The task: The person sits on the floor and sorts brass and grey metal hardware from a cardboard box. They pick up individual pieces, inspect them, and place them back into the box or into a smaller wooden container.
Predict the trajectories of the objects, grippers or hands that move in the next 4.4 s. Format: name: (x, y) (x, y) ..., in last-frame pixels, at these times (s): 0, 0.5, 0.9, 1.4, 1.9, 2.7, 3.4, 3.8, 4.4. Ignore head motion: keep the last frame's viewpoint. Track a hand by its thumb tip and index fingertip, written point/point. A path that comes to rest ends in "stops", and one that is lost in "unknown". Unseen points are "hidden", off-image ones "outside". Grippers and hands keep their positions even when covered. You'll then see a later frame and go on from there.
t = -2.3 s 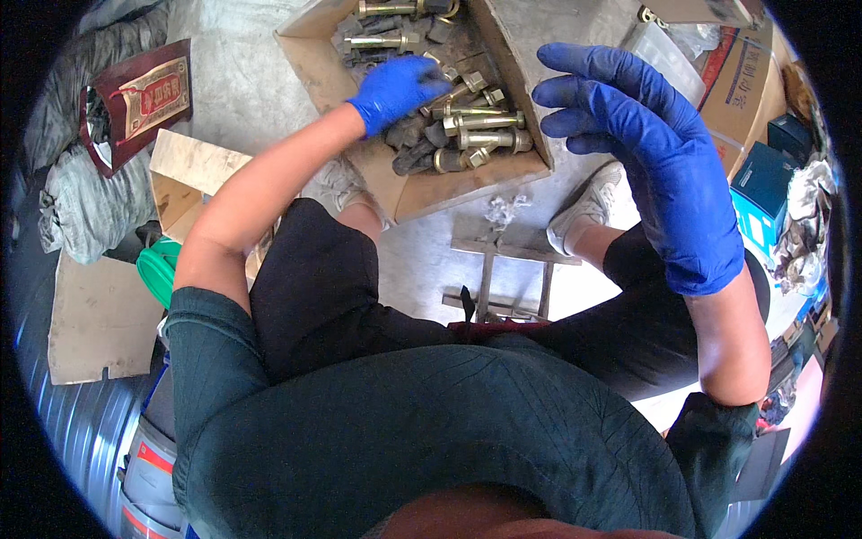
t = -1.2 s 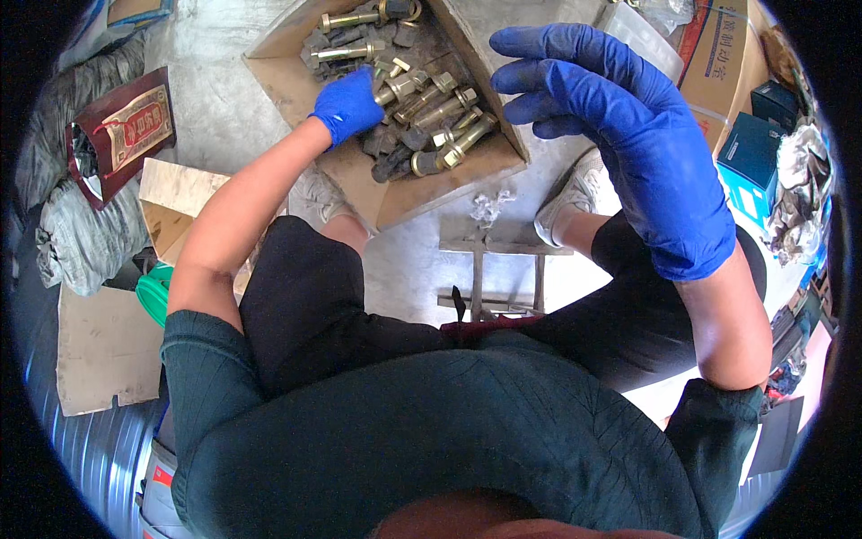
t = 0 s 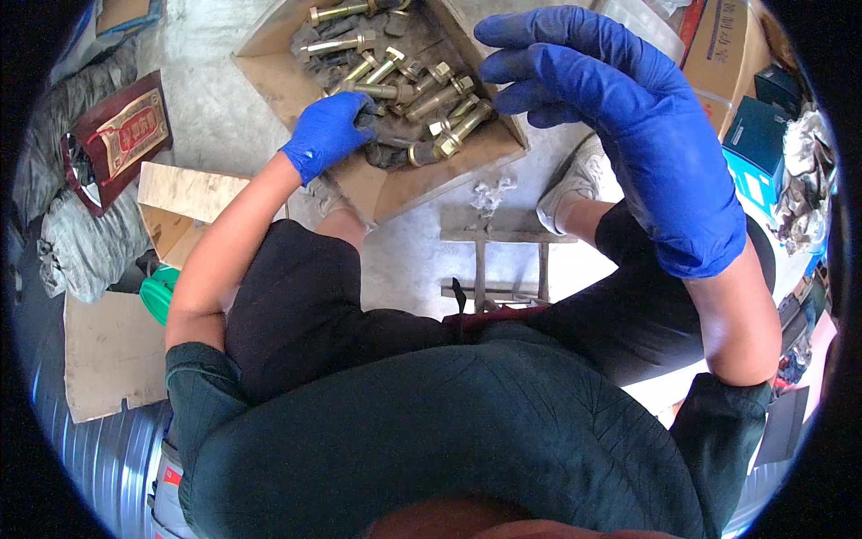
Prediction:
long brass bolt with nut: (451, 136) (461, 127) (456, 117) (408, 83) (398, 118) (460, 121) stops
left hand: (375, 128)/(371, 107) (473, 134)/(465, 111) (440, 121)/(440, 109) (413, 105)/(411, 92) (404, 138)/(401, 128) (407, 98)/(406, 83) (451, 67)/(437, 60) (456, 57)/(448, 47) (406, 32)/(383, 10)
right hand: (536, 45)/(493, 36) (518, 51)/(474, 42) (549, 38)/(502, 34) (555, 26)/(508, 27) (558, 8)/(512, 7) (542, 15)/(498, 11) outside outside outside

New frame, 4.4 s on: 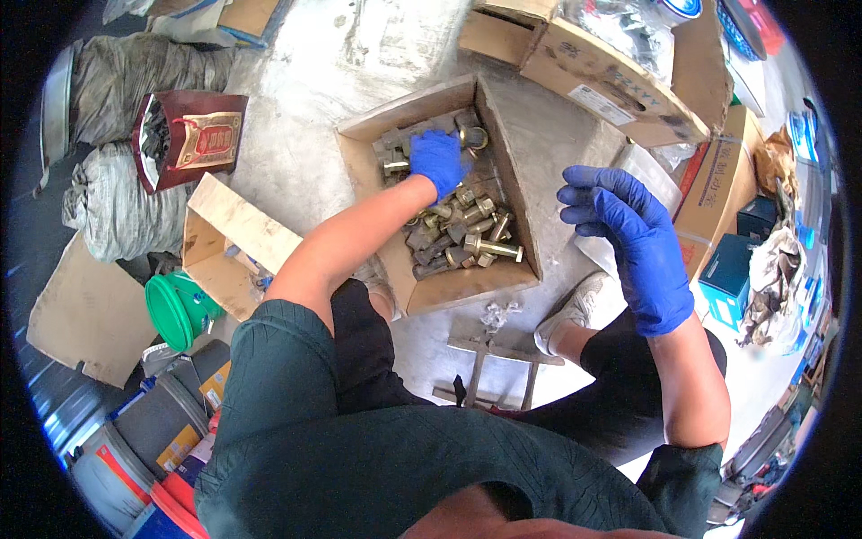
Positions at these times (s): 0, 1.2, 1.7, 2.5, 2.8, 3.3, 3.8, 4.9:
cardboard box of bolts: (442, 195) (442, 195) (442, 195) (442, 195) (442, 195) (442, 195) (439, 199) (349, 201)
left hand: (466, 162)/(453, 137) (269, 283)/(293, 270) (284, 301)/(296, 297) (165, 289)/(162, 268) (143, 264)/(155, 228) (363, 208)/(347, 199) (375, 210)/(365, 211) (289, 217)/(279, 216)
right hand: (599, 190)/(573, 176) (581, 150)/(556, 131) (567, 144)/(541, 131) (574, 159)/(554, 140) (577, 162)/(568, 149) (514, 193)/(532, 185) (516, 205)/(523, 200) (407, 223)/(417, 185)

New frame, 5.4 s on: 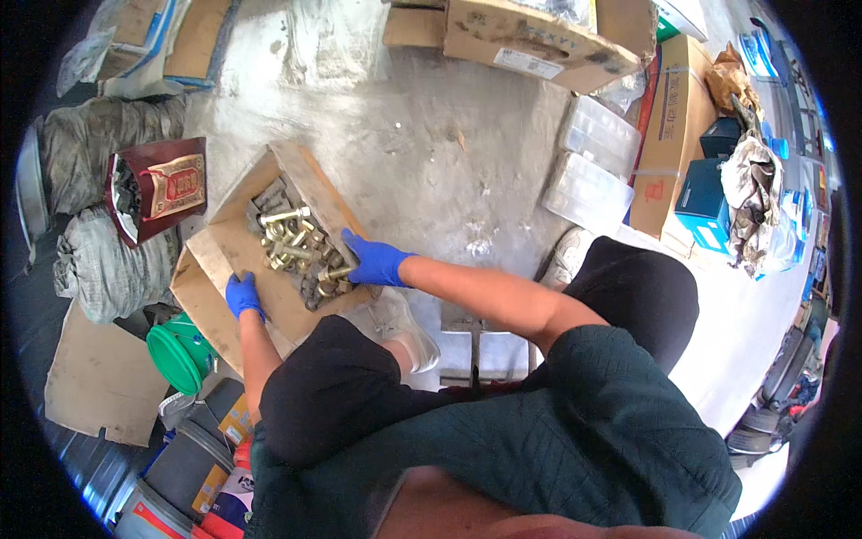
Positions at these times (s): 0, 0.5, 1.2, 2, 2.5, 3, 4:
dirty white rag: (752, 195) (752, 195) (752, 195) (752, 195) (773, 172) (623, 167) (598, 161)
left hand: (250, 271)/(245, 273) (199, 234)/(209, 223) (403, 182)/(489, 117) (615, 255)/(636, 181) (553, 206)/(573, 165) (654, 199)/(642, 163) (605, 121)/(574, 81)
right hand: (350, 276)/(347, 229) (354, 201)/(354, 194) (644, 161)/(499, 97) (673, 86)/(698, 67) (765, 163)/(778, 150) (620, 137)/(595, 108) (659, 157)/(570, 131)

